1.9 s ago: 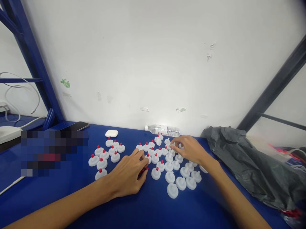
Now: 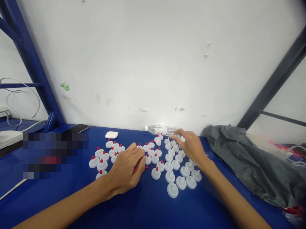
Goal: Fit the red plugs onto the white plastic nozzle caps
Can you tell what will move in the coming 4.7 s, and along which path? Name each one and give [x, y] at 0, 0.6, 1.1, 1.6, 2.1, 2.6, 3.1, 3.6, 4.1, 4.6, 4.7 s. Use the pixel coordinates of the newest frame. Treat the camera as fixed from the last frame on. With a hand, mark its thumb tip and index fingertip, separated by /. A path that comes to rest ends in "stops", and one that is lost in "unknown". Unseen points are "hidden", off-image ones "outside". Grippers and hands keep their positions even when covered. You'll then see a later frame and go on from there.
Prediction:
white nozzle cap: [158, 153] [158, 153] [158, 153] [158, 153] [153, 154] [177, 134] [194, 142] hidden hidden hidden hidden
white nozzle cap: [160, 137] [160, 137] [160, 137] [160, 137] [160, 137] [160, 137] [160, 137] [160, 137] [160, 136] [149, 154] [150, 156]
left hand: [143, 158]/[139, 169] [147, 170]/[147, 172] [146, 169]/[148, 171] [146, 165]/[148, 166] [147, 158]/[144, 160] [145, 164]/[138, 177] [145, 180]/[142, 182] [146, 174]/[142, 175] [145, 162]/[142, 167] [142, 153]/[141, 152] [141, 154]/[141, 155]
right hand: [171, 137]/[173, 135] [163, 146]/[162, 148] [162, 147]/[156, 142] [163, 145]/[160, 144] [152, 160]/[147, 151] [174, 136]/[173, 132] [193, 140]/[194, 141] [170, 136]/[167, 136] [163, 135]/[162, 133] [149, 156]/[142, 151] [149, 157]/[142, 152]

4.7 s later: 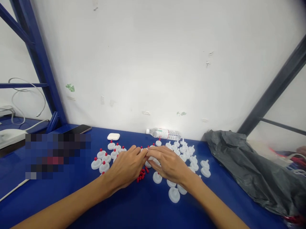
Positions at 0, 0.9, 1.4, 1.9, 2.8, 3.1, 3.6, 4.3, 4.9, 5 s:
white nozzle cap: [158, 143] [158, 143] [158, 143] [149, 155] [167, 143] hidden hidden hidden hidden hidden
white nozzle cap: [162, 170] [162, 170] [162, 170] [162, 170] [162, 170] [162, 170] [162, 170] [158, 155] [152, 156] [152, 156]
left hand: [144, 157]/[143, 158] [148, 176]/[146, 179] [148, 174]/[148, 174] [146, 157]/[144, 156] [151, 175]/[149, 178] [148, 173]/[146, 176] [146, 172]/[146, 173] [148, 160]/[145, 164] [148, 156]/[144, 167] [147, 154]/[142, 166]
right hand: [152, 160]/[146, 154] [165, 145]/[163, 150] [160, 142]/[156, 141] [151, 159]/[144, 154] [167, 144]/[162, 138] [165, 146]/[160, 140] [162, 156]/[160, 155] [157, 155]/[154, 152] [150, 160]/[148, 151] [154, 155]/[149, 149]

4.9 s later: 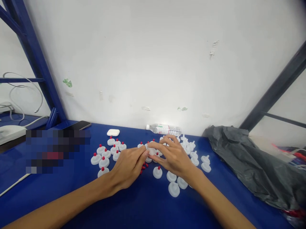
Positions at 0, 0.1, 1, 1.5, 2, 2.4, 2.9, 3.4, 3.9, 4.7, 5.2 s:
white nozzle cap: [152, 151] [152, 151] [163, 161] hidden hidden hidden hidden hidden hidden hidden hidden
white nozzle cap: [155, 158] [155, 158] [155, 158] [155, 158] [155, 158] [152, 157] [167, 141] hidden hidden hidden hidden
white nozzle cap: [157, 172] [157, 172] [157, 172] [157, 172] [157, 172] [157, 172] [157, 172] [157, 172] [155, 166] [152, 151] [152, 146]
left hand: [148, 152]/[144, 163] [147, 149]/[142, 162] [148, 167]/[145, 170] [149, 166]/[146, 167] [146, 154]/[145, 156] [146, 155]/[145, 158] [146, 156]/[141, 165] [149, 166]/[150, 165] [154, 164]/[153, 167] [147, 150]/[143, 161] [142, 146]/[135, 159]
right hand: [150, 155]/[148, 147] [153, 151]/[149, 145] [163, 158]/[165, 158] [161, 153]/[161, 151] [160, 149]/[154, 144] [151, 160]/[143, 143] [166, 142]/[162, 139] [164, 145]/[159, 146] [159, 153]/[153, 150] [152, 153]/[149, 147] [157, 144]/[154, 138]

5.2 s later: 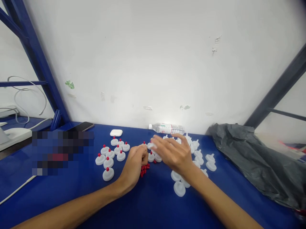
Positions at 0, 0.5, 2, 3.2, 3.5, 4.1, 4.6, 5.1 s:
white nozzle cap: [155, 145] [169, 139] hidden hidden hidden hidden hidden hidden
white nozzle cap: hidden [157, 156] [158, 154] [152, 150] [151, 147] [153, 150] [155, 152] [171, 138]
left hand: [145, 145]/[138, 159] [149, 155]/[149, 159] [150, 166]/[150, 168] [150, 145]/[146, 159] [149, 143]/[141, 156] [150, 148]/[146, 156] [150, 151]/[150, 158] [152, 155]/[148, 163]
right hand: [160, 143]/[157, 137] [167, 138]/[166, 136] [160, 151]/[159, 151] [155, 151]/[151, 146] [158, 149]/[151, 147] [154, 153]/[148, 145] [153, 156]/[152, 147] [169, 138]/[168, 137]

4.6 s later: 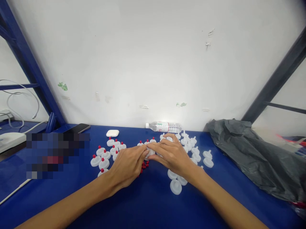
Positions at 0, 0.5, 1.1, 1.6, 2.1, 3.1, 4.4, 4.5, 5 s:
white nozzle cap: [150, 152] [166, 136] hidden hidden hidden hidden hidden hidden hidden
white nozzle cap: hidden hidden [154, 160] [153, 159] [151, 152] [169, 140] hidden hidden hidden
small red plug: hidden hidden hidden hidden [151, 172] [157, 180] hidden hidden hidden
left hand: [146, 151]/[146, 158] [148, 155]/[144, 163] [144, 163]/[143, 167] [145, 156]/[145, 155] [145, 153]/[147, 154] [157, 179]/[158, 178] [141, 149]/[141, 152] [142, 149]/[142, 151] [147, 154]/[145, 158]
right hand: [148, 156]/[147, 147] [165, 137]/[163, 136] [155, 157]/[154, 157] [153, 156]/[153, 157] [151, 156]/[146, 148] [168, 137]/[168, 136] [150, 156]/[144, 151] [149, 159]/[145, 151] [152, 154]/[149, 157]

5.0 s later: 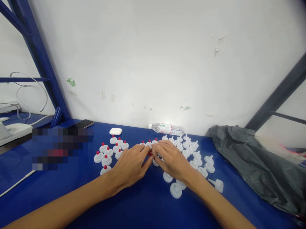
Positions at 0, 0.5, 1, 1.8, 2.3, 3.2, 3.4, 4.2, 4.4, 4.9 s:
white nozzle cap: [153, 151] [154, 150] [159, 148] hidden hidden hidden hidden hidden hidden hidden
white nozzle cap: hidden hidden hidden [154, 140] [151, 148] [149, 153] [174, 135] hidden hidden hidden
left hand: [150, 154]/[148, 158] [150, 148]/[146, 159] [152, 162]/[151, 163] [144, 149]/[144, 154] [146, 147]/[145, 148] [144, 146]/[143, 155] [143, 146]/[139, 158] [148, 162]/[147, 164] [143, 152]/[144, 156] [146, 145]/[143, 145]
right hand: [156, 154]/[153, 158] [156, 152]/[152, 154] [158, 149]/[152, 143] [152, 139]/[149, 139] [151, 148]/[144, 143] [153, 150]/[146, 143] [165, 136]/[165, 128] [153, 138]/[153, 139] [150, 142]/[146, 142] [149, 147]/[146, 140]

